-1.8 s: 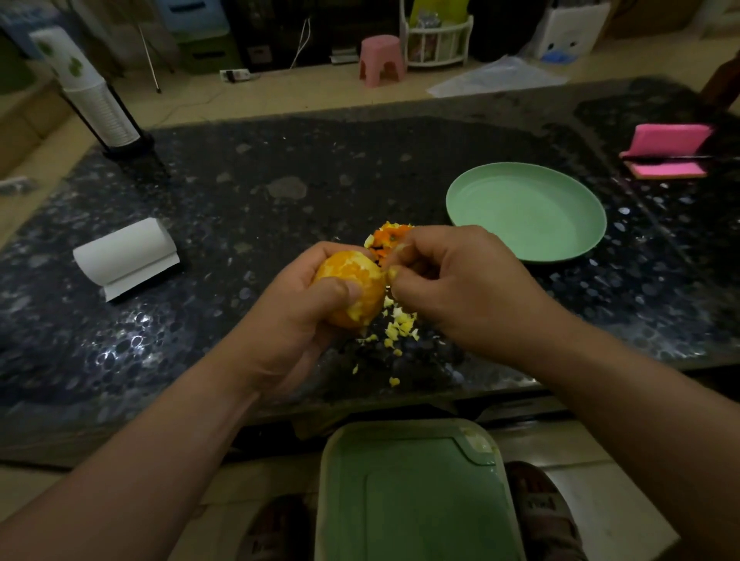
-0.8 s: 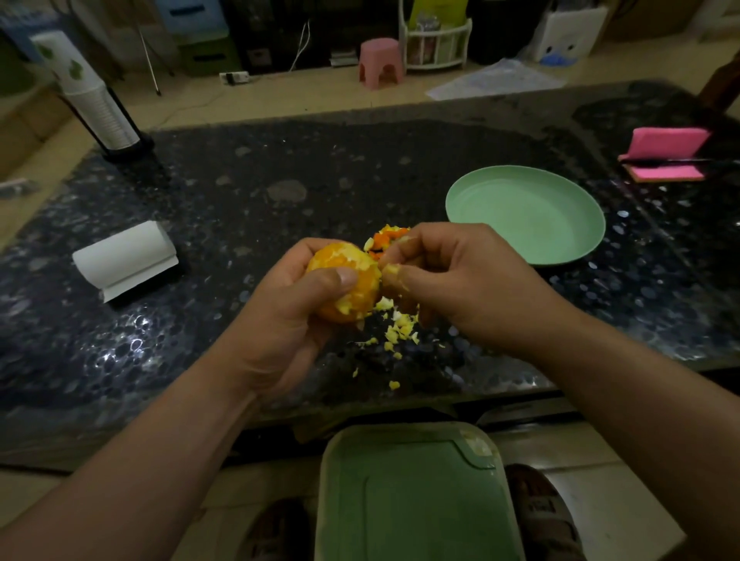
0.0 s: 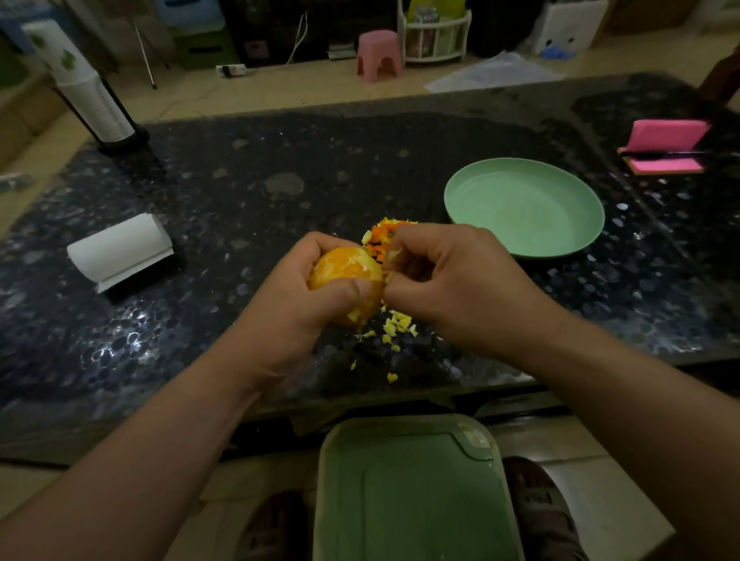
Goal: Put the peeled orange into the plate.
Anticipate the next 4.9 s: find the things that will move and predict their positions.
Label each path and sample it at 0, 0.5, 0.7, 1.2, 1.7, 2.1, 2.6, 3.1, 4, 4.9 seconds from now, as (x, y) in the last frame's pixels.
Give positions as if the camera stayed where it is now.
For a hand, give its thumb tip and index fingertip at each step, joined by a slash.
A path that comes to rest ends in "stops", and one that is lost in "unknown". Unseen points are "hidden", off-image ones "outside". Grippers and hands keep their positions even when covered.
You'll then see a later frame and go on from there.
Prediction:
peeled orange: (347, 283) (348, 282) (339, 275) (336, 270) (348, 272) (346, 271) (336, 260) (337, 258) (342, 265) (363, 244)
left hand: (367, 292)/(363, 262) (346, 276)/(363, 257) (335, 268)/(360, 248) (336, 256)/(351, 247) (373, 282)/(362, 247) (346, 269)/(359, 244) (329, 253)/(349, 235) (357, 265)/(347, 229) (337, 255)/(352, 236) (377, 216)/(377, 224)
right hand: (388, 285)/(401, 291) (395, 277)/(400, 286) (398, 266)/(393, 269) (394, 259)/(389, 263) (386, 274)/(390, 283) (385, 269)/(390, 275) (396, 249)/(385, 243) (374, 271)/(380, 284) (387, 274)/(399, 285) (407, 254)/(409, 254)

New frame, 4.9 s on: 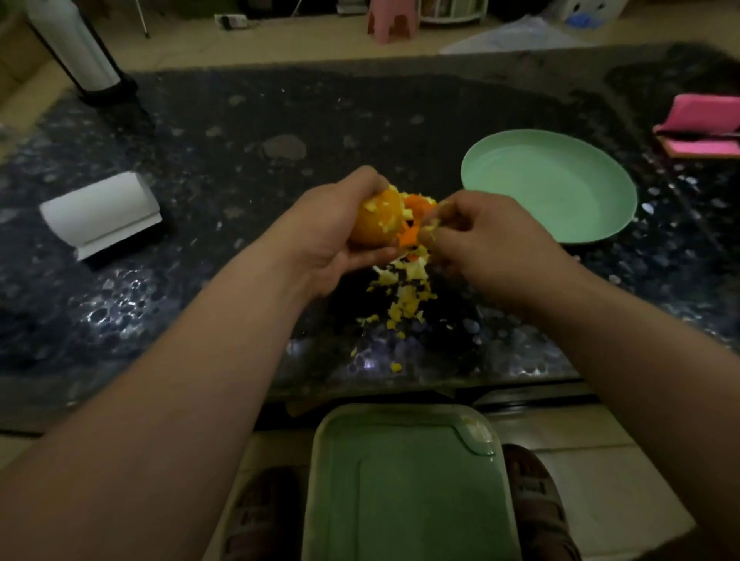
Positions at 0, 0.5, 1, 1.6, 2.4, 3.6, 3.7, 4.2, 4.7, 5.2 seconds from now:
peeled orange: (372, 216) (383, 199) (398, 198) (411, 187) (380, 189) (348, 198) (351, 199) (368, 213) (368, 214) (373, 204)
left hand: (390, 185)/(389, 195) (393, 178)/(395, 182) (424, 208)/(415, 180) (435, 217)/(412, 155) (368, 170)/(405, 176) (330, 157)/(391, 198) (331, 158)/(396, 201) (369, 169)/(396, 200) (366, 171)/(393, 201) (378, 168)/(385, 194)
right hand: (421, 230)/(423, 231) (418, 207)/(416, 220) (426, 218)/(433, 229) (443, 204)/(438, 209) (429, 206)/(423, 209) (409, 206)/(405, 194) (406, 200)/(404, 185) (405, 211)/(408, 212) (412, 210)/(417, 215) (413, 218)/(430, 242)

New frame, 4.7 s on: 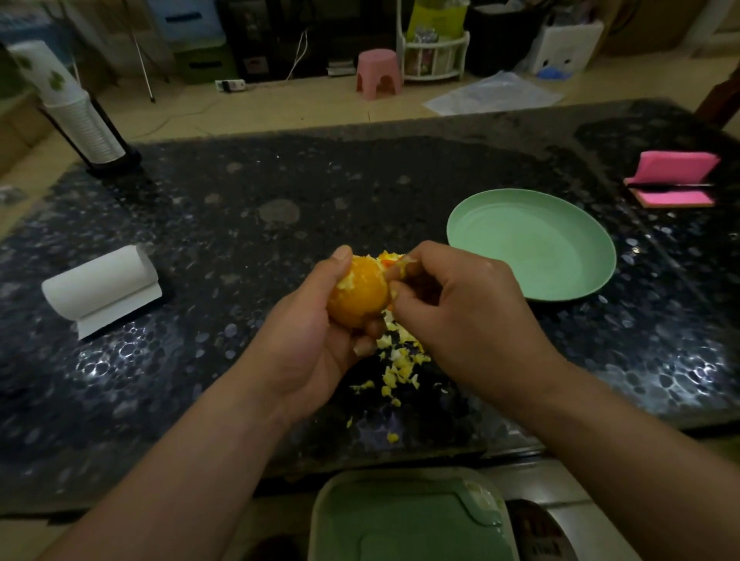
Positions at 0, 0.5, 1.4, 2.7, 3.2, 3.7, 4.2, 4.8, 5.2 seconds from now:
peeled orange: (356, 290) (361, 283) (373, 286) (363, 291) (369, 298) (367, 299) (375, 301) (381, 303) (366, 300)
left hand: (353, 253)/(381, 276) (363, 253)/(372, 270) (376, 257)/(388, 273) (358, 252)/(389, 276) (359, 258)/(401, 282) (359, 258)/(395, 284) (365, 261)/(400, 286) (372, 267)/(403, 290) (360, 262)/(384, 282)
right hand: (398, 287)/(403, 292) (400, 293)/(417, 316) (413, 299)/(425, 316) (396, 302)/(416, 312) (408, 305)/(408, 290) (400, 306)/(408, 299) (395, 309)/(419, 314) (408, 305)/(429, 315) (412, 298)/(405, 286)

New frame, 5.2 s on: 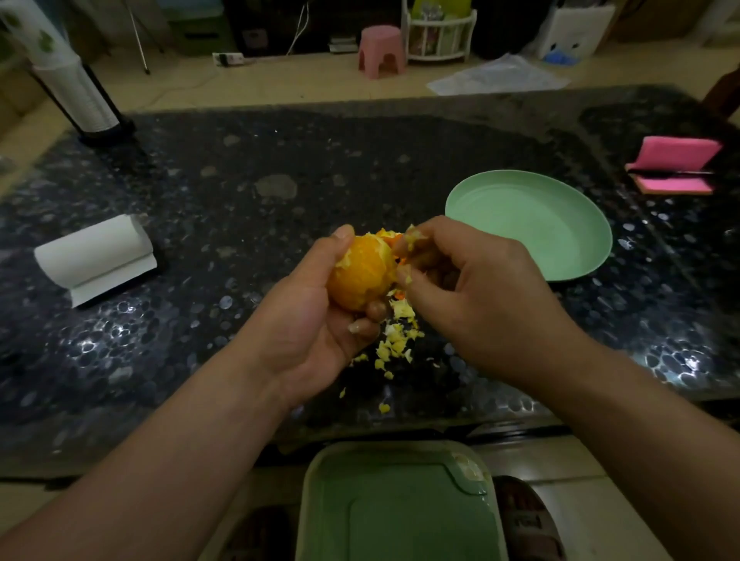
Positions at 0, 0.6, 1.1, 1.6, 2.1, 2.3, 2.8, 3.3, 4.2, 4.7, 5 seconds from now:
peeled orange: (362, 272) (360, 271) (357, 268) (333, 266) (360, 278) (356, 276) (361, 286) (354, 285) (361, 288) (364, 286) (365, 295)
left hand: (357, 233)/(381, 255) (350, 229)/(395, 255) (335, 231)/(380, 252) (323, 226)/(356, 250) (355, 237)/(388, 263) (360, 237)/(372, 262) (365, 248)/(379, 277) (363, 248)/(371, 273) (366, 246)/(378, 276) (380, 255)/(376, 277) (377, 255)/(384, 287)
right hand: (407, 269)/(401, 257) (392, 279)/(399, 276) (383, 281)/(389, 281) (386, 303)/(395, 309) (388, 282)/(395, 285) (391, 284)/(408, 298) (400, 284)/(413, 294) (389, 288)/(395, 291) (409, 289)/(409, 295) (403, 291)/(418, 303) (402, 290)/(422, 301)

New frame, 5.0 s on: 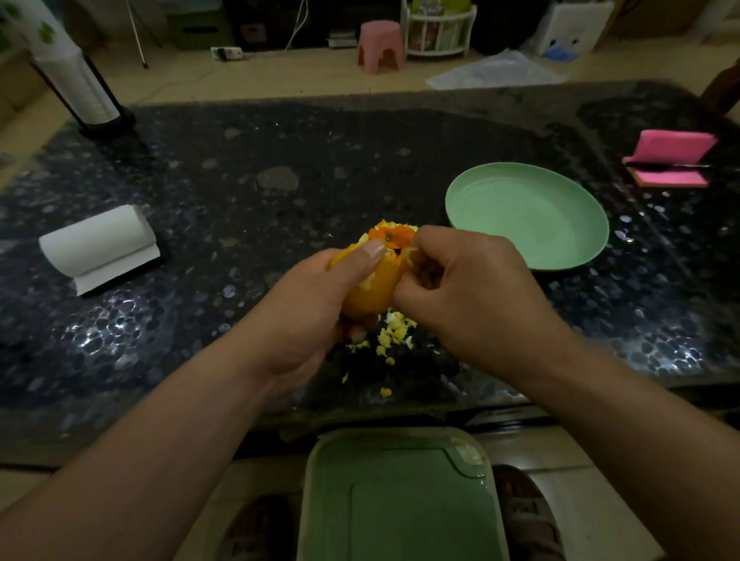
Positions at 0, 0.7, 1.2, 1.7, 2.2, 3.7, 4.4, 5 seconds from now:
peeled orange: (368, 281) (357, 269) (366, 278) (363, 275) (367, 272) (371, 277) (355, 274) (354, 296)
left hand: (379, 241)/(385, 274) (353, 225)/(393, 259) (365, 236)/(388, 267) (362, 233)/(380, 267) (369, 227)/(385, 259) (377, 236)/(391, 265) (355, 230)/(381, 262) (362, 255)/(380, 277)
right hand: (404, 276)/(423, 286) (397, 276)/(399, 260) (407, 269)/(412, 276) (398, 273)/(400, 272) (407, 280)/(402, 269) (411, 272)/(420, 283) (402, 274)/(399, 267) (402, 269)/(418, 283)

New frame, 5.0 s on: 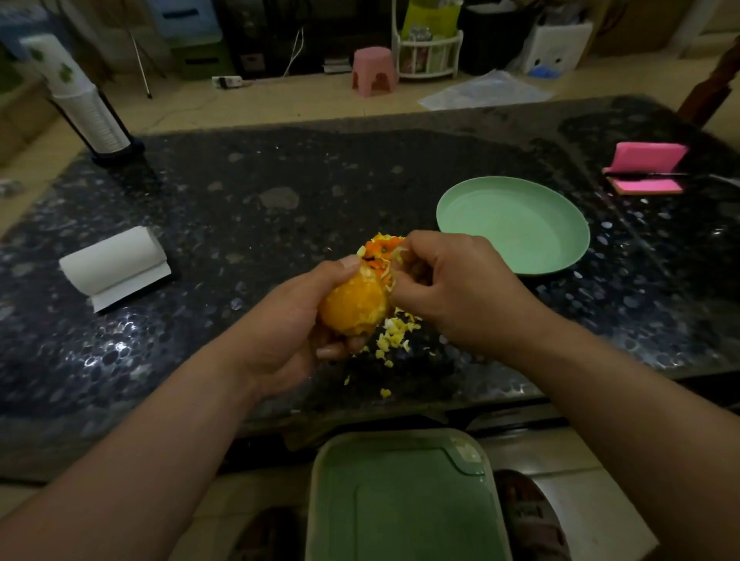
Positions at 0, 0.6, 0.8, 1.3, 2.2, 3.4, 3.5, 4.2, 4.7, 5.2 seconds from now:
peeled orange: (353, 302) (338, 271) (349, 273) (347, 272) (345, 277) (358, 283) (359, 285) (358, 280) (365, 281) (353, 280)
left hand: (359, 264)/(376, 284) (333, 244)/(348, 251) (343, 246)/(353, 251) (337, 243)/(356, 253) (337, 250)/(352, 260) (385, 292)/(366, 251) (388, 294)/(369, 253) (381, 296)/(352, 240) (382, 307)/(358, 241) (378, 295)/(352, 250)
right hand: (396, 276)/(410, 288) (370, 282)/(378, 283) (382, 287)/(388, 295) (380, 286)/(385, 282) (386, 279)/(395, 285) (388, 282)/(387, 280) (389, 281)/(396, 286) (380, 285)/(382, 283) (381, 286)/(389, 292) (407, 271)/(411, 278)

